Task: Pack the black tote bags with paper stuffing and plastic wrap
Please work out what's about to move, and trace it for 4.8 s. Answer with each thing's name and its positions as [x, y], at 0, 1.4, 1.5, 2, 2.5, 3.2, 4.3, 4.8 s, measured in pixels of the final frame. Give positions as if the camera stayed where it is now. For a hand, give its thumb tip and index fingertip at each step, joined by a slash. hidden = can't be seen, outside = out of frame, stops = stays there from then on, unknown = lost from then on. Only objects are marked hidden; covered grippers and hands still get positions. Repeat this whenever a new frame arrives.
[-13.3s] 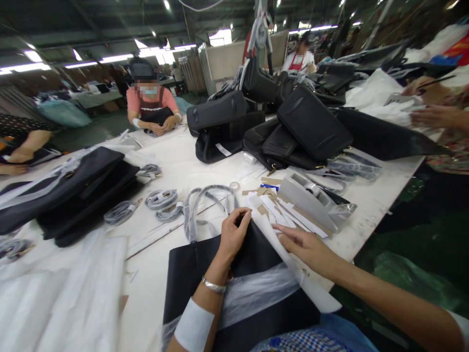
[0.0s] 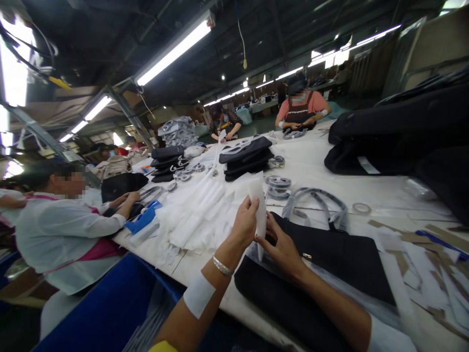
black tote bag: [319, 279] [301, 255] [301, 256] [299, 254] [305, 255] [305, 257] [306, 253] [316, 259]
white foam strip: hidden [234, 196] [244, 198] [260, 219] [259, 239] [254, 247] [256, 246] [256, 252]
left hand: [261, 199]/[263, 196] [234, 199]/[236, 199] [244, 200]/[245, 200] [258, 224]/[260, 225] [247, 265]/[253, 263] [242, 267]/[244, 273] [259, 274]/[250, 252] [259, 270]/[254, 260]
right hand: [257, 236]/[265, 211] [269, 219]/[268, 218] [270, 219]/[269, 217] [263, 212]/[258, 217] [266, 231]/[269, 234] [257, 233]/[261, 238] [263, 234]/[263, 234] [262, 239]/[255, 236]

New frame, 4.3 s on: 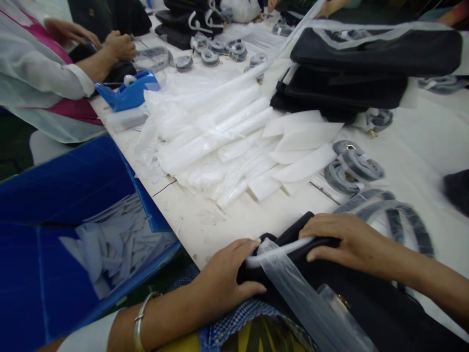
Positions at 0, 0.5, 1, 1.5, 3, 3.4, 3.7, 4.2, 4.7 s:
black tote bag: [337, 293] [349, 307] outside outside [312, 332] [312, 324] [315, 330] outside [315, 330]
clear plastic wrap band: [308, 303] [308, 303] [308, 303] [291, 293] outside stops
left hand: [264, 291]/[261, 245] [265, 281]/[260, 252] [264, 279]/[280, 247] [268, 289]/[289, 271] [371, 271]/[372, 270] [378, 266]/[374, 263] [352, 272]/[346, 262] [372, 293]/[370, 284] [342, 272]/[338, 266]
right hand: [306, 255]/[298, 241] [292, 245]/[279, 227] [349, 272]/[337, 244] outside/[333, 308] [411, 293]/[390, 288] [390, 274]/[381, 261] [379, 264]/[378, 250] [386, 285]/[368, 278] [352, 240]/[353, 239]

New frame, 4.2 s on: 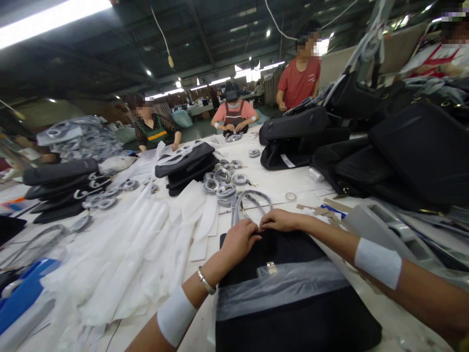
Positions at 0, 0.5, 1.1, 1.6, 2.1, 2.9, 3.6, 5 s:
black tote bag: [286, 291] [285, 292] [287, 293] [289, 297] [287, 295] [287, 299] [287, 305] [290, 301]
clear plastic wrap band: [278, 284] [278, 284] [278, 284] [278, 284] [278, 284] [278, 284] [271, 292] [275, 296]
left hand: [259, 237]/[258, 234] [258, 242]/[258, 241] [258, 243]/[259, 240] [258, 241]/[259, 238] [255, 205]/[256, 200] [255, 216]/[252, 216] [266, 258]/[266, 257] [278, 282]/[273, 298]
right hand: [263, 228]/[262, 232] [248, 222]/[253, 220] [254, 222]/[253, 217] [258, 217]/[257, 210] [253, 214]/[246, 206] [263, 238]/[263, 240] [284, 289]/[276, 277] [289, 282]/[277, 276]

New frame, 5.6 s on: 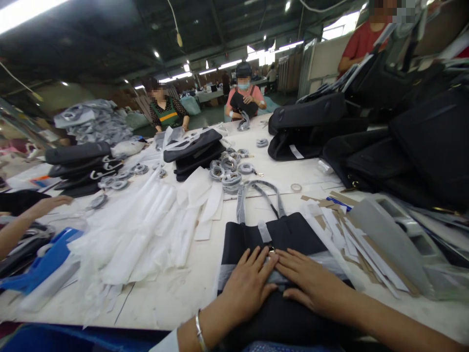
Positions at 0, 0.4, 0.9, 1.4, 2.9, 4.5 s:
black tote bag: [282, 274] [282, 269] [276, 247] [274, 240] [273, 249] [254, 257]
clear plastic wrap band: [277, 272] [272, 260] stops
coiled plastic-wrapped strap: [232, 184] [232, 184] [231, 179] [232, 177] [232, 183] [255, 199]
left hand: [278, 285]/[280, 254] [260, 226]/[260, 217] [245, 191]/[245, 184] [248, 179]/[246, 183] [227, 180]/[229, 190] [228, 192]/[235, 201]
right hand: [284, 295]/[268, 265] [270, 199]/[265, 196] [262, 183]/[261, 180] [252, 173]/[254, 180] [253, 173]/[251, 176] unknown

